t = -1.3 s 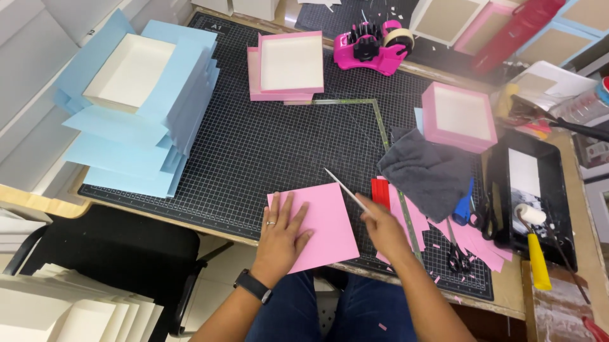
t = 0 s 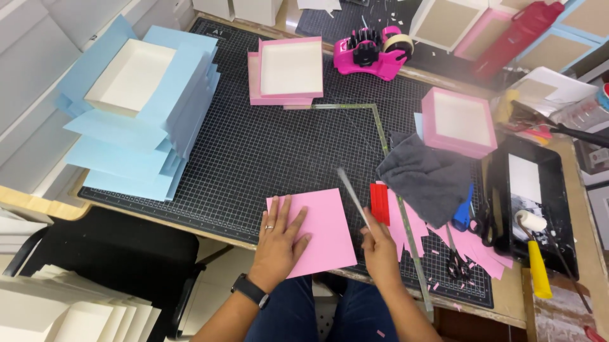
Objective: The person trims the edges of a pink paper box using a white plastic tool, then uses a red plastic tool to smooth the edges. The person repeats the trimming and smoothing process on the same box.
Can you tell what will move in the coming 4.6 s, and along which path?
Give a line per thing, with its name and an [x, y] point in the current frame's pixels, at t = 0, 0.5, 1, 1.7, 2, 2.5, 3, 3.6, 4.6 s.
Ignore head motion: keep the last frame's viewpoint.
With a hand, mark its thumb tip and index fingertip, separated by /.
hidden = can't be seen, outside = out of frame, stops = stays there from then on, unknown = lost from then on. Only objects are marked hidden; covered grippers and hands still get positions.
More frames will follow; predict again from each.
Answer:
pink paper box: [312, 232] [311, 233] [316, 227] [313, 232] [311, 232] [313, 227] [315, 227] [316, 226] [338, 228]
white plastic bone folder: [355, 199] [352, 196] [347, 179] [346, 199] [351, 172] [354, 224] [326, 180] [334, 159] [490, 239]
left hand: [310, 236]/[305, 208] [307, 282]/[294, 231] [280, 258]/[293, 222] [293, 231]/[289, 208] [303, 266]/[271, 220] [258, 238]/[276, 202] [294, 244]/[288, 214] [294, 240]/[285, 212] [313, 241]/[290, 212]
right hand: [370, 234]/[367, 209] [380, 219]/[367, 199] [361, 200]/[356, 180] [358, 223]/[352, 199] [380, 194]/[368, 174] [370, 252]/[366, 231] [352, 192]/[336, 181] [365, 164]/[347, 156] [361, 242]/[377, 225]

